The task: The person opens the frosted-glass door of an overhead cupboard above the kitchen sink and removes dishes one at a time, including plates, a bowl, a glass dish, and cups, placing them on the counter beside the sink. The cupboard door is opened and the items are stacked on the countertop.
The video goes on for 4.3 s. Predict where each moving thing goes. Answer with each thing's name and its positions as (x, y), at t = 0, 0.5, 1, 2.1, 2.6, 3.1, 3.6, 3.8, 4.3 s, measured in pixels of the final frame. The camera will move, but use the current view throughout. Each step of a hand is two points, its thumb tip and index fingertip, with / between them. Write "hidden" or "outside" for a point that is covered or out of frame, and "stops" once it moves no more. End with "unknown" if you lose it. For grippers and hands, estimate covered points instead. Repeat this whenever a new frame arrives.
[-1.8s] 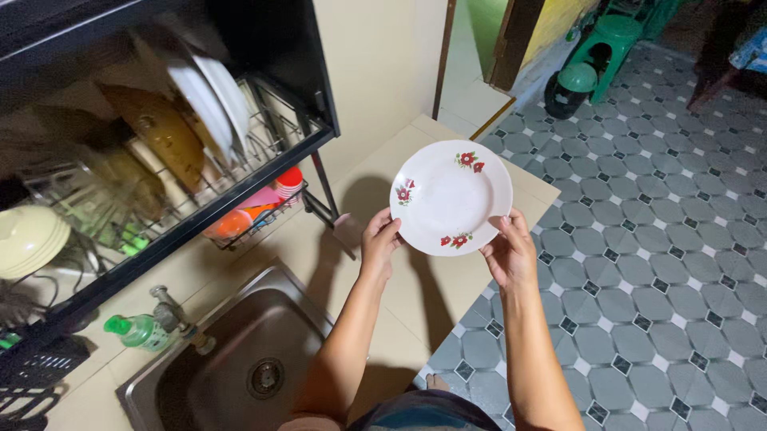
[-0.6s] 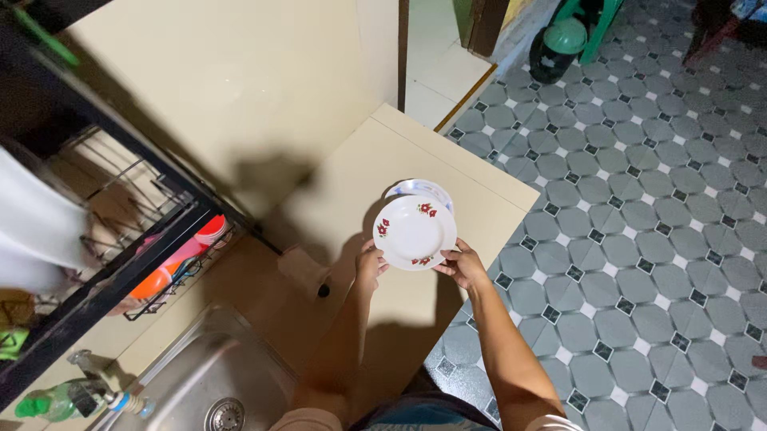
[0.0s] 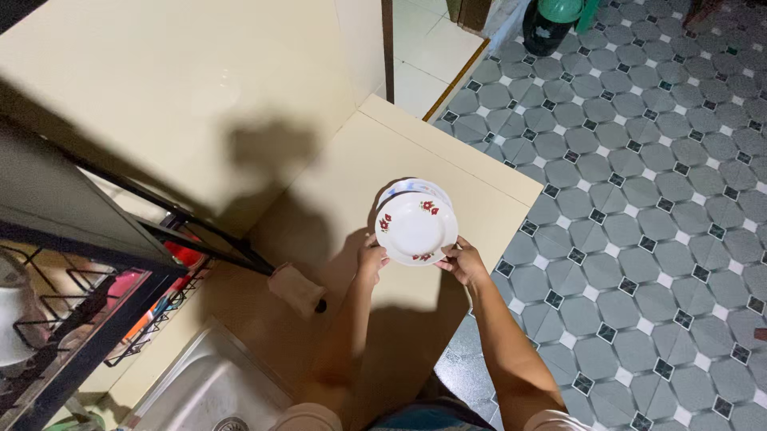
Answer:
left hand: (391, 243)/(386, 224) (388, 244)/(385, 221) (389, 242)/(378, 221) (394, 225)/(383, 211) (394, 215)/(387, 202) (384, 216)/(378, 201) (347, 227)/(338, 208) (317, 237)/(304, 216) (188, 287)/(165, 260)
right hand: (440, 244)/(439, 227) (438, 241)/(437, 224) (438, 239)/(444, 224) (436, 230)/(450, 212) (423, 220)/(434, 198) (409, 218)/(416, 193) (375, 221)/(373, 199) (347, 231)/(343, 207) (240, 254)/(226, 221)

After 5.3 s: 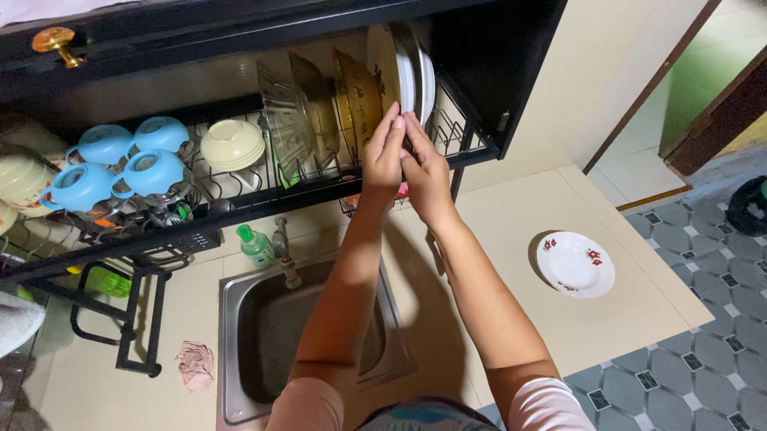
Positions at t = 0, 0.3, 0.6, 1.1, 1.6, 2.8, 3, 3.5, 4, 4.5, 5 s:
white scalloped bowl with black flowers: (421, 79) (422, 77) (421, 79) (414, 79) (409, 86) (451, 130) (463, 147) (551, 197) (597, 225) (611, 233) (590, 247)
left hand: (399, 123)/(399, 106) (401, 123)/(403, 108) (408, 126)/(401, 106) (412, 144)/(403, 113) (423, 166)/(414, 128) (422, 190)/(419, 163) (419, 194)/(399, 163) (458, 222)/(453, 193) (505, 240)/(501, 212) (527, 243)/(519, 222) (527, 250)/(524, 232)
right hand: (402, 152)/(406, 116) (403, 154)/(408, 112) (404, 153)/(408, 110) (407, 162)/(407, 120) (418, 172)/(419, 135) (454, 211)/(496, 165) (467, 224)/(512, 178) (563, 277)/(614, 238) (616, 296)/(661, 265) (634, 292)/(667, 269) (610, 292)/(631, 275)

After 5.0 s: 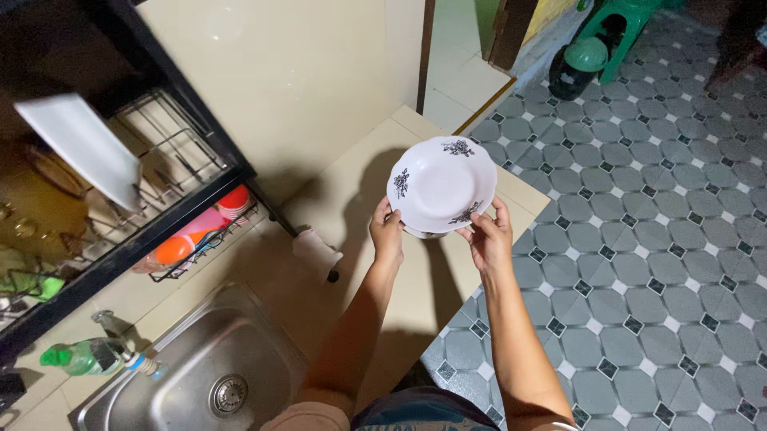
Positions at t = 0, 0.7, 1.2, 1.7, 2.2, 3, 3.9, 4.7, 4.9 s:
white scalloped bowl with black flowers: (441, 184) (433, 208) (429, 219) (428, 220) (429, 220) (428, 216) (432, 207) stops
left hand: (398, 206)/(390, 190) (398, 223)/(391, 211) (396, 236)/(391, 225) (397, 236)/(394, 226) (398, 242)/(391, 226) (398, 235)/(392, 226) (397, 207)/(388, 193) (323, 207)/(316, 187) (274, 216)/(264, 192)
right hand: (475, 215)/(485, 192) (460, 233)/(462, 217) (450, 243)/(451, 228) (449, 246)/(452, 230) (447, 249)/(452, 233) (447, 244)/(466, 234) (421, 212)/(430, 192) (361, 204)/(359, 181) (325, 207)/(320, 181)

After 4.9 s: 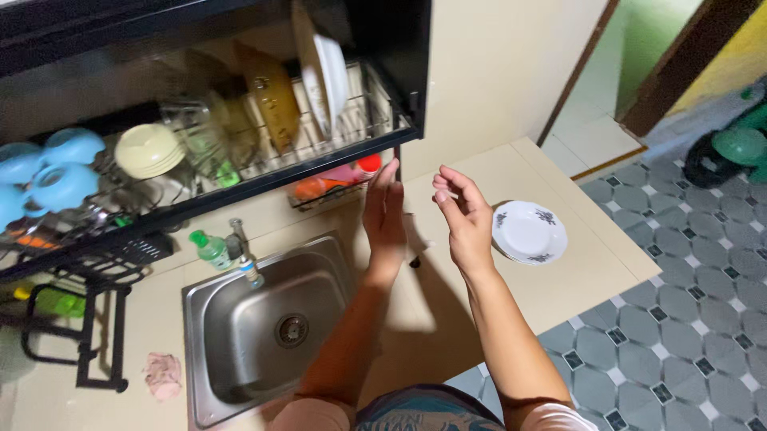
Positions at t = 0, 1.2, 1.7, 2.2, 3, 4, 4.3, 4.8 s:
white bowl with yellow flowers: (324, 77) (324, 72) (322, 69) (324, 59) (346, 80) (448, 150) (482, 177) (530, 201)
left hand: (396, 187)/(394, 165) (354, 116)/(347, 97) (353, 115)/(352, 97) (367, 123)/(367, 101) (403, 178)/(390, 132) (407, 194)/(384, 164) (432, 216)/(426, 186) (471, 231)/(464, 205)
right hand: (440, 193)/(443, 170) (357, 106)/(368, 73) (355, 104)/(369, 75) (368, 110)/(385, 80) (412, 147)/(434, 119) (508, 217)/(523, 191) (543, 234)/(554, 219) (585, 252)/(584, 241)

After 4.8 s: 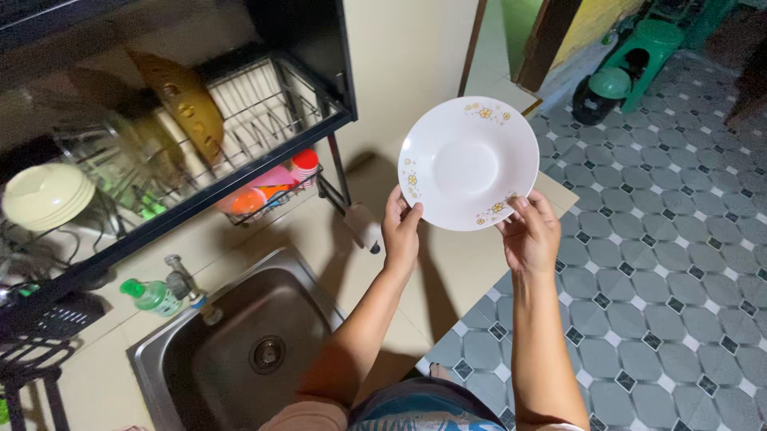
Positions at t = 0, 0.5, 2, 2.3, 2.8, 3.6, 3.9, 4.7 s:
white bowl with yellow flowers: (467, 163) (481, 168) (466, 203) (465, 206) (465, 208) (465, 204) (464, 202) (471, 194)
left hand: (419, 206)/(407, 184) (435, 202)/(423, 182) (431, 230)/(419, 219) (432, 235)/(421, 223) (430, 237)/(420, 225) (429, 230)/(416, 216) (432, 230)/(424, 224) (423, 214)/(421, 209)
right hand: (522, 199)/(519, 189) (521, 202)/(515, 197) (479, 229)/(477, 233) (477, 232)/(475, 236) (476, 235)/(475, 239) (474, 231)/(476, 242) (472, 232)/(474, 240) (443, 212)/(444, 216)

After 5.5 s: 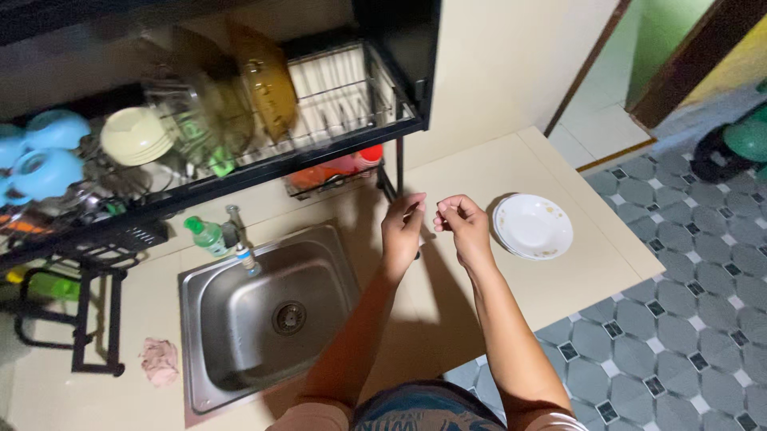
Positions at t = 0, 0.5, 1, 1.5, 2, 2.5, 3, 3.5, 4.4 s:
amber glass dish: (264, 81) (264, 81) (264, 81) (276, 67) (275, 65) (267, 52) (288, 55) (330, 80) (454, 180)
left hand: (420, 205)/(420, 195) (339, 184)/(335, 163) (300, 135)/(292, 107) (306, 121)/(292, 97) (312, 111)/(302, 86) (318, 114)/(306, 79) (327, 124)/(315, 91) (320, 133)/(294, 101) (406, 216)/(393, 183)
right hand: (444, 206)/(440, 207) (379, 179)/(374, 171) (328, 118)/(334, 89) (306, 99)/(334, 49) (312, 98)/(335, 60) (317, 90)/(348, 58) (363, 93)/(389, 70) (417, 125)/(426, 97) (535, 222)/(524, 187)

